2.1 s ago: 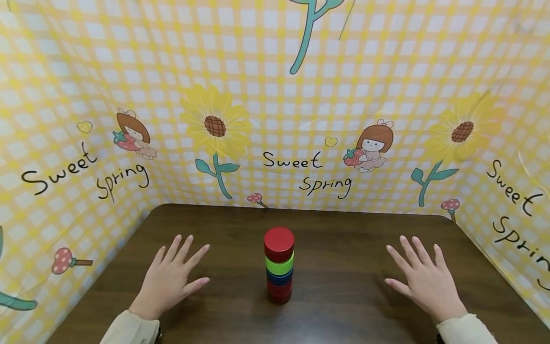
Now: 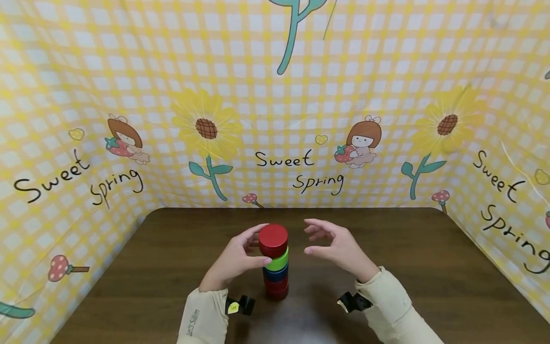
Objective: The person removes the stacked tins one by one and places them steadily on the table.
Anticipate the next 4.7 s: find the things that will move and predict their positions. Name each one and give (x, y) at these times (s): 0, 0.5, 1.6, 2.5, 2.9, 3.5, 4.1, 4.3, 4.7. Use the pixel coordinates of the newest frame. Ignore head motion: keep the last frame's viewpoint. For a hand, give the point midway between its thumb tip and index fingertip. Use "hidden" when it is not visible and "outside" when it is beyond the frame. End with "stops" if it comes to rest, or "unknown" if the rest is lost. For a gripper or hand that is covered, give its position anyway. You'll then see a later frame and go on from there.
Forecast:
red round tin: (273, 240) (273, 240) (274, 241) (274, 241) (286, 236) (308, 236) (331, 236) (336, 238) (342, 245)
left hand: (262, 239) (269, 249) stops
right hand: (294, 234) (266, 233) (263, 239) (262, 241) (273, 237) (295, 235) (319, 234) (323, 237) (328, 243)

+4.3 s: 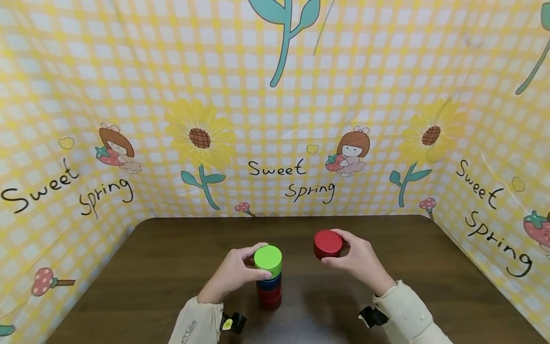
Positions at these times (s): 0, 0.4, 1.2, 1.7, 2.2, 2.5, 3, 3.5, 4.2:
red round tin: (327, 245) (333, 251) (330, 270) (326, 276) (329, 281) (329, 285) (329, 286) (328, 286) (334, 285)
right hand: (315, 244) (321, 250) (318, 270) (316, 276) (318, 283) (318, 287) (317, 289) (316, 289) (320, 283)

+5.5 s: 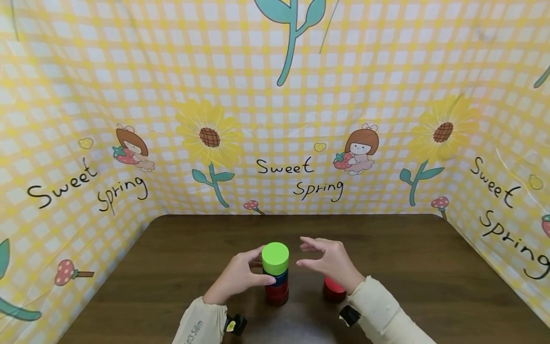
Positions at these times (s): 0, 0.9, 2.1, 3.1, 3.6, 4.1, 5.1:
green round tin: (275, 258) (275, 258) (278, 256) (301, 256) (309, 261) (317, 263) (334, 267)
right hand: (288, 250) (270, 255) (271, 254) (294, 255) (302, 260) (310, 263) (326, 267)

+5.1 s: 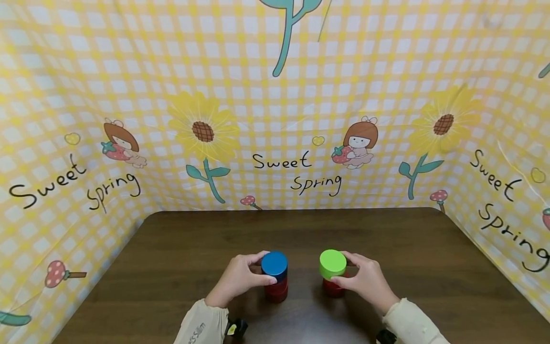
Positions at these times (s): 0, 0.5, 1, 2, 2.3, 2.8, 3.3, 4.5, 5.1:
green round tin: (333, 264) (352, 263) (372, 265) (365, 275) (363, 274) (362, 278) (361, 279) (367, 279) (367, 280)
right hand: (325, 264) (344, 263) (363, 266) (356, 272) (355, 273) (353, 276) (354, 277) (359, 279) (360, 280)

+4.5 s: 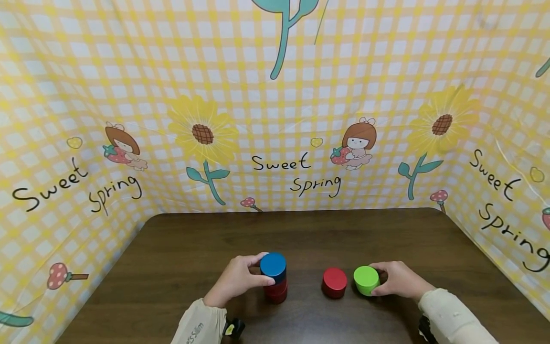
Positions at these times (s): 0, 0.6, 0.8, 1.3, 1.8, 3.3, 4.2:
right hand: (359, 280) (360, 280) (361, 279) (357, 261) (339, 254) (289, 259) (269, 262)

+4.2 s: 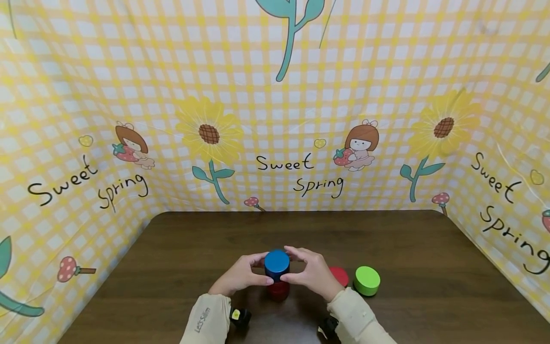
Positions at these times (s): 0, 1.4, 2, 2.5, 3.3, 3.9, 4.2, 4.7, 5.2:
blue round tin: (277, 265) (277, 265) (280, 262) (287, 263) (306, 260) (316, 261) (318, 262) (321, 263) (325, 264)
right hand: (272, 259) (268, 261) (272, 260) (278, 260) (296, 258) (306, 258) (307, 259) (311, 261) (315, 262)

